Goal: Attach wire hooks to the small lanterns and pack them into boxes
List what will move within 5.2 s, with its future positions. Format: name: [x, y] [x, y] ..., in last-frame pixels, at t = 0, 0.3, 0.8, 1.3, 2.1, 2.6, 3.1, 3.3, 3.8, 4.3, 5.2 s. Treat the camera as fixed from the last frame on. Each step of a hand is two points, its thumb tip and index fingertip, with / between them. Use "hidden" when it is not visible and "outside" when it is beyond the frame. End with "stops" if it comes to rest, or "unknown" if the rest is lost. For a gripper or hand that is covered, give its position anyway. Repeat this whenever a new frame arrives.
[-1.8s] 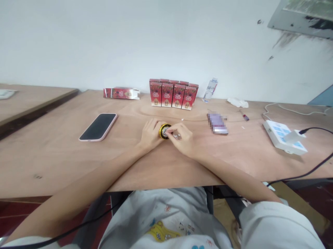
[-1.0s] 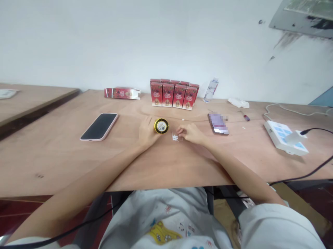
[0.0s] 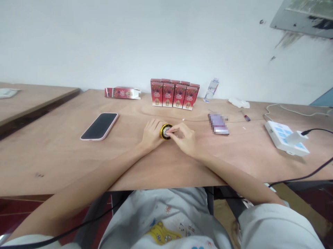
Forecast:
small gold lantern: [165, 131] [166, 133] [163, 129] [159, 123] [166, 128] [166, 129] [167, 130] [167, 130] [164, 128] stops
small white battery cover: [177, 137] [177, 137] [177, 137] [175, 137] [173, 127] [172, 130] [173, 130] [173, 131] [168, 128] stops
left hand: [171, 132]/[168, 127] [170, 132]/[168, 127] [166, 129]/[163, 124] [165, 126]/[156, 119] [169, 132]/[166, 124] [171, 133]/[168, 124] [172, 134]/[168, 125] [172, 134]/[168, 125] [169, 132]/[165, 123] [170, 131]/[165, 121] [169, 131]/[166, 120]
right hand: [169, 132]/[170, 133] [168, 131]/[172, 128] [176, 126]/[176, 123] [174, 138]/[172, 136] [175, 127]/[173, 125] [175, 129]/[172, 128] [174, 129]/[173, 129] [173, 129]/[173, 129] [172, 139]/[162, 132] [187, 121]/[183, 115] [182, 129]/[172, 127]

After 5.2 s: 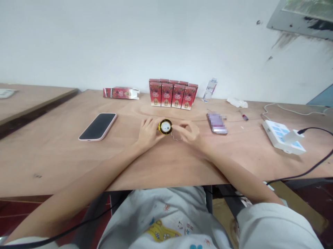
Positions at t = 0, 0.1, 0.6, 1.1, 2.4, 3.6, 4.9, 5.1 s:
left hand: [167, 131]/[164, 120] [167, 131]/[165, 120] [167, 131]/[164, 119] [167, 131]/[162, 119] [168, 132]/[167, 120] [164, 130]/[170, 122] [165, 131]/[168, 122] [166, 133]/[170, 127]
right hand: [180, 128]/[170, 127] [176, 131]/[166, 132] [177, 130]/[166, 131] [179, 131]/[166, 130] [172, 132]/[169, 133] [174, 132]/[171, 130] [172, 134]/[173, 131] [169, 135]/[173, 131]

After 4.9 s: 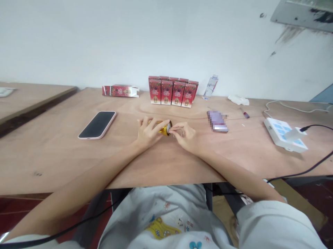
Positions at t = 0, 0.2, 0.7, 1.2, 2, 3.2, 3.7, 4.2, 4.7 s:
small gold lantern: [164, 128] [164, 130] [160, 122] [150, 117] [163, 124] [166, 125] stops
small white battery cover: [169, 128] [166, 126] [161, 121] hidden hidden hidden hidden hidden hidden
left hand: [165, 129]/[168, 120] [165, 131]/[170, 124] [162, 125]/[159, 114] [151, 112]/[142, 110] [158, 117]/[160, 119] [161, 117]/[165, 120] [160, 117]/[165, 120] [163, 118]/[162, 120] [163, 119]/[162, 121]
right hand: [172, 131]/[173, 129] [169, 133]/[173, 129] [171, 132]/[172, 127] [173, 134]/[167, 132] [185, 121]/[186, 117] [187, 120]/[190, 119] [186, 122]/[188, 121] [181, 126]/[184, 126] [181, 126]/[184, 126]

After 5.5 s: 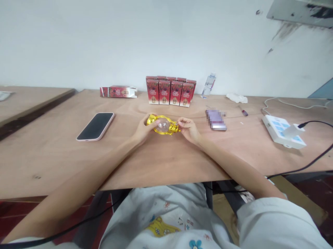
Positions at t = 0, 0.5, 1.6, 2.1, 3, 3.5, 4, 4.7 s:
small gold lantern: [163, 125] [164, 126] [164, 124] [164, 123] [166, 123] [172, 123] [186, 117] [187, 116]
red cardboard lantern box: [118, 92] [118, 92] [118, 92] [118, 92] [118, 92] [118, 92] [118, 92] [126, 90]
left hand: [161, 121]/[157, 117] [163, 126]/[158, 120] [161, 119]/[158, 120] [160, 119]/[159, 119] [167, 130]/[158, 125] [170, 131]/[163, 127] [134, 105]/[135, 103] [140, 102]/[142, 105]
right hand: [176, 123]/[179, 123] [176, 122]/[178, 123] [175, 121]/[177, 125] [176, 120]/[178, 123] [179, 120]/[180, 123] [170, 125]/[172, 116] [180, 117]/[186, 113] [172, 132]/[167, 128]

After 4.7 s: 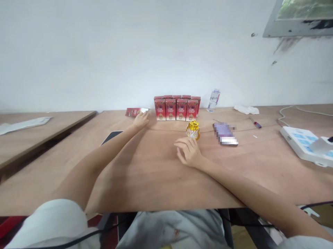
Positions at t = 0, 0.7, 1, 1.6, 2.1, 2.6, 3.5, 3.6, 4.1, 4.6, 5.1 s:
red cardboard lantern box: [137, 112] [165, 145] [162, 145] [155, 146] [154, 148] [152, 149] [154, 147] [154, 147] [154, 147] [151, 153] [143, 155]
left hand: [149, 120]/[151, 123] [173, 165]/[178, 169] [174, 168]/[180, 173] [172, 163]/[180, 166] [168, 155]/[166, 144] [170, 153]/[170, 139] [162, 147]/[167, 140] [162, 147]/[167, 141] [161, 146]/[166, 141] [170, 155]/[169, 143] [164, 153]/[167, 151]
right hand: [178, 150]/[173, 146] [173, 154]/[165, 152] [173, 154]/[164, 154] [175, 155]/[170, 150] [170, 156]/[173, 151] [170, 156]/[171, 148] [175, 153]/[175, 151] [175, 153]/[175, 151] [173, 155]/[175, 152] [173, 155]/[174, 149] [171, 156]/[170, 150]

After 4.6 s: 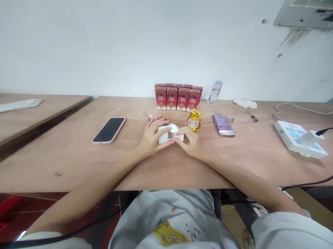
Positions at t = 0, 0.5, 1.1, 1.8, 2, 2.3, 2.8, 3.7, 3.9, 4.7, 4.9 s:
small gold lantern: [194, 121] [194, 121] [194, 121] [194, 121] [194, 121] [194, 121] [193, 122] [173, 109] [176, 111] [173, 124] [172, 123]
red cardboard lantern box: [165, 129] [158, 130] [156, 133] [160, 133] [169, 122] [165, 124] [165, 129] [169, 137] stops
left hand: [171, 141]/[171, 130] [165, 139]/[168, 137] [163, 145]/[168, 137] [166, 148]/[171, 138] [169, 138]/[165, 119] [166, 132]/[155, 108] [168, 135]/[159, 114] [173, 142]/[158, 121] [173, 141]/[158, 122] [171, 140]/[166, 115] [171, 140]/[167, 117]
right hand: [174, 140]/[176, 136] [173, 141]/[172, 136] [169, 144]/[172, 140] [168, 145]/[167, 131] [170, 141]/[170, 129] [169, 148]/[162, 145] [188, 122]/[192, 110] [171, 104]/[183, 83] [170, 112]/[181, 88] [172, 126]/[166, 126] [172, 126]/[168, 121]

